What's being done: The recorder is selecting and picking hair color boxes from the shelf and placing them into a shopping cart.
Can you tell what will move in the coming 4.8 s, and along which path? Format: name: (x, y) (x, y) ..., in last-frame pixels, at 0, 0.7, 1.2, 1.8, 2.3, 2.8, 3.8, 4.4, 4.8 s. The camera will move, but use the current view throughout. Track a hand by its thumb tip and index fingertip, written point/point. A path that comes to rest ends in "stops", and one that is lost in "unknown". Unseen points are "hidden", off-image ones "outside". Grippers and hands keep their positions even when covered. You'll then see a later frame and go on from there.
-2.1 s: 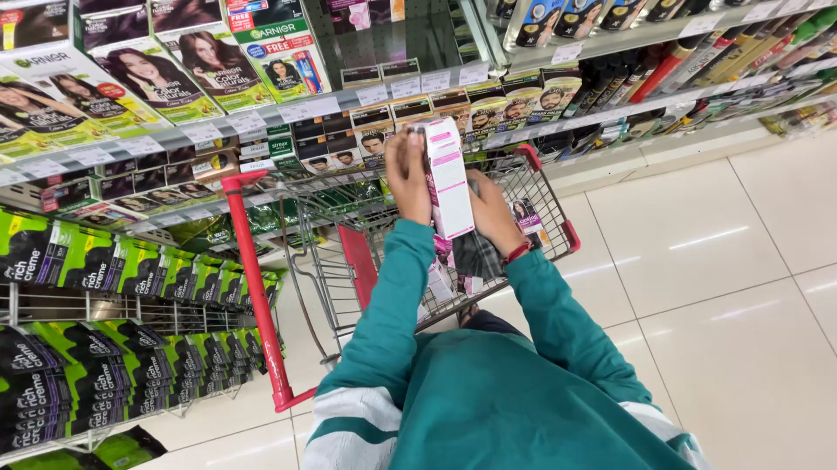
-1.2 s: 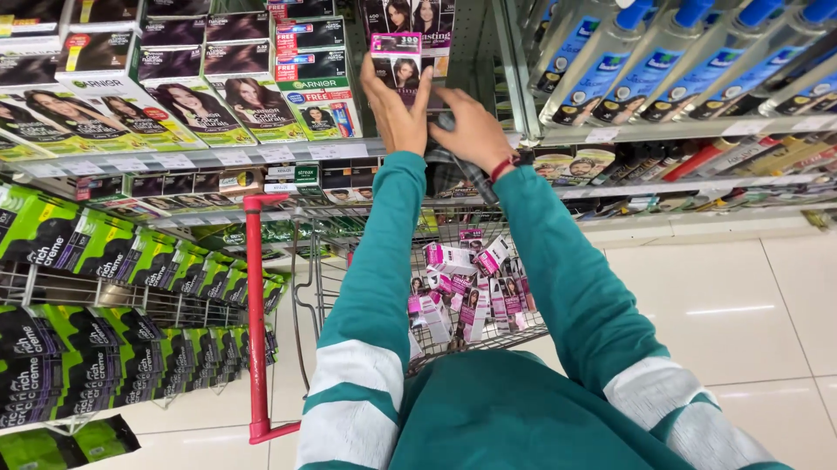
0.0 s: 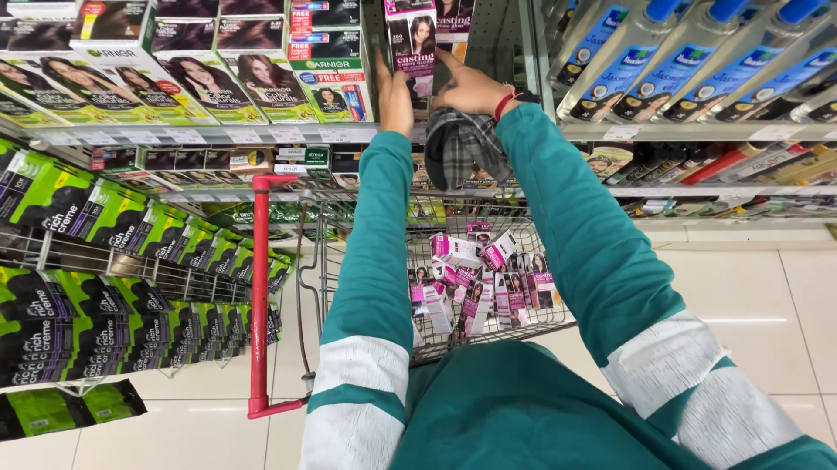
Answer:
gray plaid cloth: (463, 148) (461, 143) (449, 145) (457, 137) (466, 132) (474, 142) (499, 294) (473, 270) (490, 227)
pink Casting hair color box: (413, 52) (410, 43) (409, 40) (406, 25) (413, 32) (457, 31) stops
pink Casting hair color box: hidden hidden hidden hidden hidden hidden (445, 290) (453, 277) (456, 251)
left hand: (399, 67)/(374, 41) (396, 67)/(371, 36) (394, 69)/(385, 38) (393, 61)/(377, 26) (410, 66)/(390, 29) (413, 77)/(386, 50) (458, 305)/(433, 291) (443, 282)/(441, 279) (439, 253)/(449, 248)
right hand: (434, 106)/(438, 48) (425, 107)/(435, 38) (413, 109)/(426, 44) (432, 85)/(477, 44) (452, 90)/(478, 31) (457, 102)/(470, 54) (499, 292)/(505, 279) (468, 288)/(467, 269) (483, 221)/(493, 204)

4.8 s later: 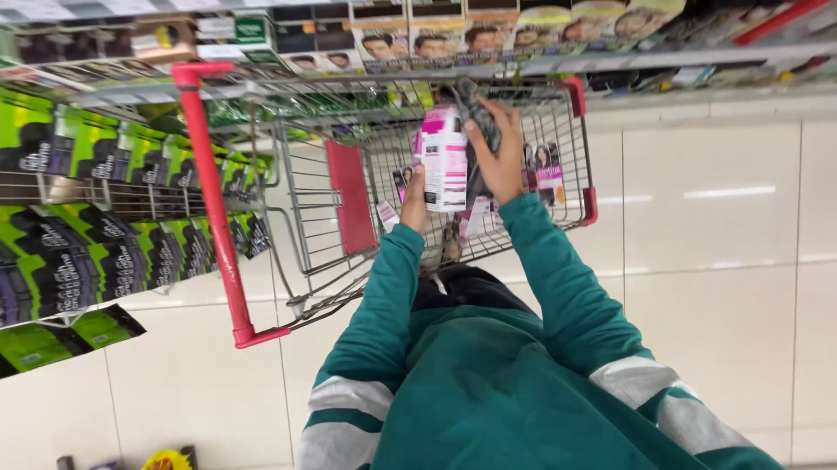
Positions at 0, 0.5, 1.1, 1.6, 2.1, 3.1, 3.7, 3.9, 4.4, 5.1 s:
gray plaid cloth: (477, 131) (424, 130) (511, 137) (542, 0) outside outside (476, 162) (487, 202) (447, 198) (436, 206)
pink Casting hair color box: (442, 159) (375, 139) (435, 88) outside outside outside hidden hidden hidden hidden
pink Casting hair color box: (424, 190) (424, 190) (424, 190) (424, 190) (424, 190) (424, 190) (424, 190) (424, 190) (421, 195) (405, 195)
left hand: (421, 165)/(433, 156) (363, 94)/(378, 89) (421, 67)/(401, 48) outside outside outside (419, 133)/(429, 114) (424, 197)/(420, 189) (435, 218)/(411, 200) (421, 214)/(389, 204)
right hand: (469, 124)/(480, 99) (412, 168)/(418, 132) (513, 51)/(502, 51) outside outside outside (472, 129)/(481, 126) (474, 199)/(483, 179) (451, 200)/(454, 183) (442, 207)/(442, 186)

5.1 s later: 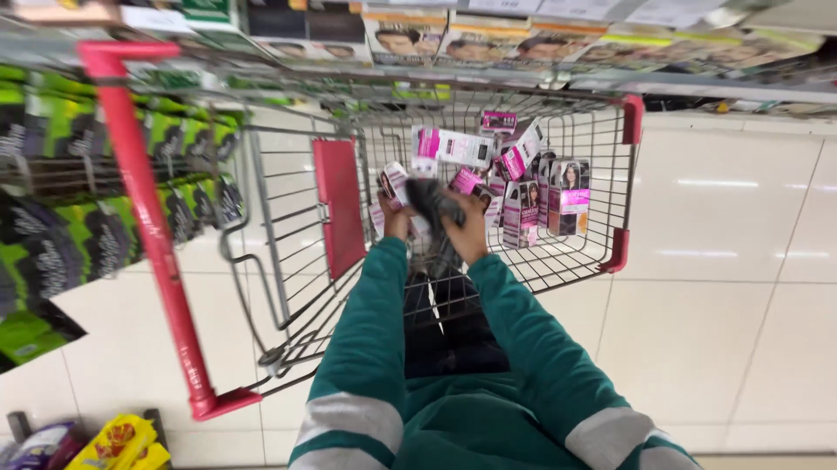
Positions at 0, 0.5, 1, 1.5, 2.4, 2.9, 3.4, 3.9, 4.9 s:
gray plaid cloth: (435, 215) (428, 171) (523, 137) (808, 165) (817, 117) (666, 259) (729, 63) (638, 71) (561, 166)
pink Casting hair color box: (395, 185) (437, 226) (476, 190) (561, 65) (503, 128) outside outside outside hidden
left hand: (413, 211)/(374, 194) (395, 197)/(440, 183) (424, 149)/(468, 122) (499, 62)/(543, 39) (554, 155)/(504, 93) (703, 109)/outside unknown
right hand: (443, 216)/(446, 191) (437, 204)/(426, 171) (526, 196)/(540, 134) (768, 132)/outside unknown

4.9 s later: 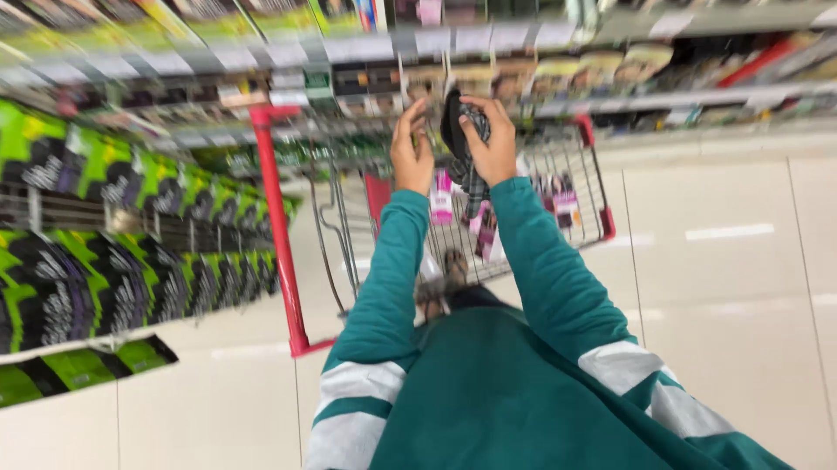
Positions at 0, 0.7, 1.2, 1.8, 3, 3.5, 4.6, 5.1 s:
gray plaid cloth: (466, 146) (445, 256) (442, 256) (404, 187) (527, 173) (532, 170) (518, 209) (583, 167)
pink Casting hair color box: (429, 265) (409, 266) (412, 256) (407, 168) (502, 198) (506, 198) (439, 127) (605, 62)
left hand: (418, 134)/(415, 98) (428, 278)/(395, 265) (422, 272)/(398, 250) (386, 196)/(385, 181) (484, 156)/(433, 100) (472, 152)/(452, 110) (431, 138)/(415, 104) (547, 84)/(543, 23)
right hand: (464, 119)/(465, 99) (441, 257)/(446, 237) (439, 258)/(441, 239) (414, 217)/(401, 188) (502, 188)/(531, 139) (506, 183)/(533, 138) (521, 173)/(519, 106) (570, 109)/(568, 78)

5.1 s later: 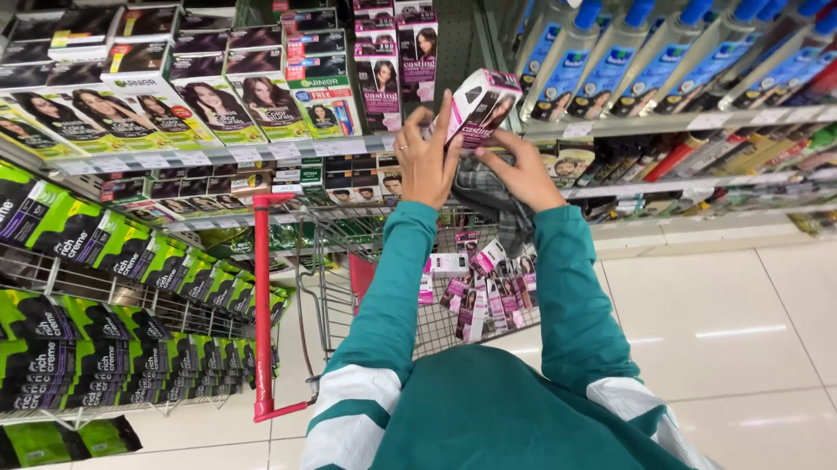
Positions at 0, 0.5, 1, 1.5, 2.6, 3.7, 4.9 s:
gray plaid cloth: (494, 198) (471, 190) (470, 192) (458, 192) (483, 308) (426, 218) (444, 219)
pink Casting hair color box: (476, 112) (455, 99) (446, 90) (418, 81) stops
pink Casting hair color box: (454, 295) (454, 295) (454, 295) (454, 295) (457, 309) (408, 199) (404, 173)
left hand: (458, 136)/(447, 96) (437, 135)/(416, 106) (427, 145)/(406, 106) (427, 156)/(415, 123) (470, 342)/(450, 317) (387, 218)/(393, 202) (385, 179)/(374, 162)
right hand: (478, 155)/(477, 137) (460, 142)/(460, 106) (452, 151)/(449, 119) (455, 144)/(455, 114) (476, 311)/(481, 288) (431, 249)/(416, 230) (434, 200)/(439, 172)

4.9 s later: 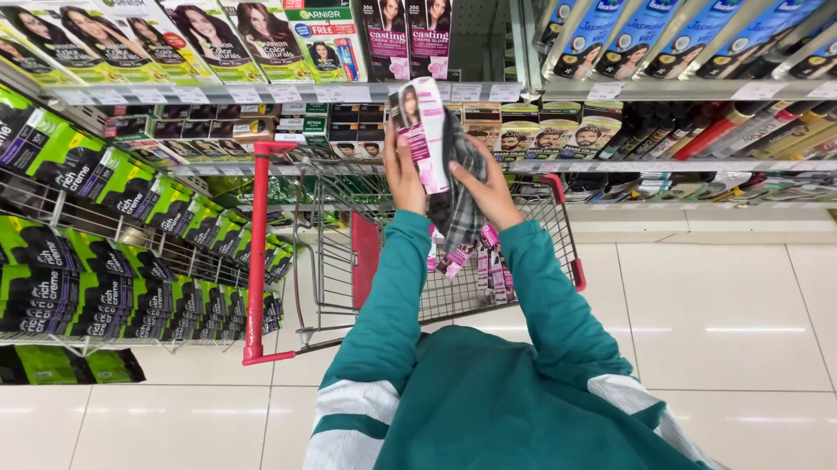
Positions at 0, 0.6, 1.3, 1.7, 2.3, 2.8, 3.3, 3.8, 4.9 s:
gray plaid cloth: (460, 189) (504, 169) (509, 199) (532, 139) (536, 91) (524, 46) (520, 16) (517, 19) (501, 241)
pink Casting hair color box: (422, 134) (479, 165) (494, 66) outside outside outside outside outside hidden
left hand: (401, 141)/(391, 120) (466, 168)/(481, 167) (501, 100)/(454, 56) (553, 32)/outside (498, 84)/(490, 44) (475, 87)/(474, 54) (472, 92)/(471, 60) (459, 98)/(462, 70) (443, 228)/(453, 189)
right hand: (452, 168)/(459, 137) (514, 145)/(521, 127) (505, 161)/(531, 130) (538, 43)/(560, 11) (518, 28)/(558, 4) outside outside outside (510, 222)/(511, 206)

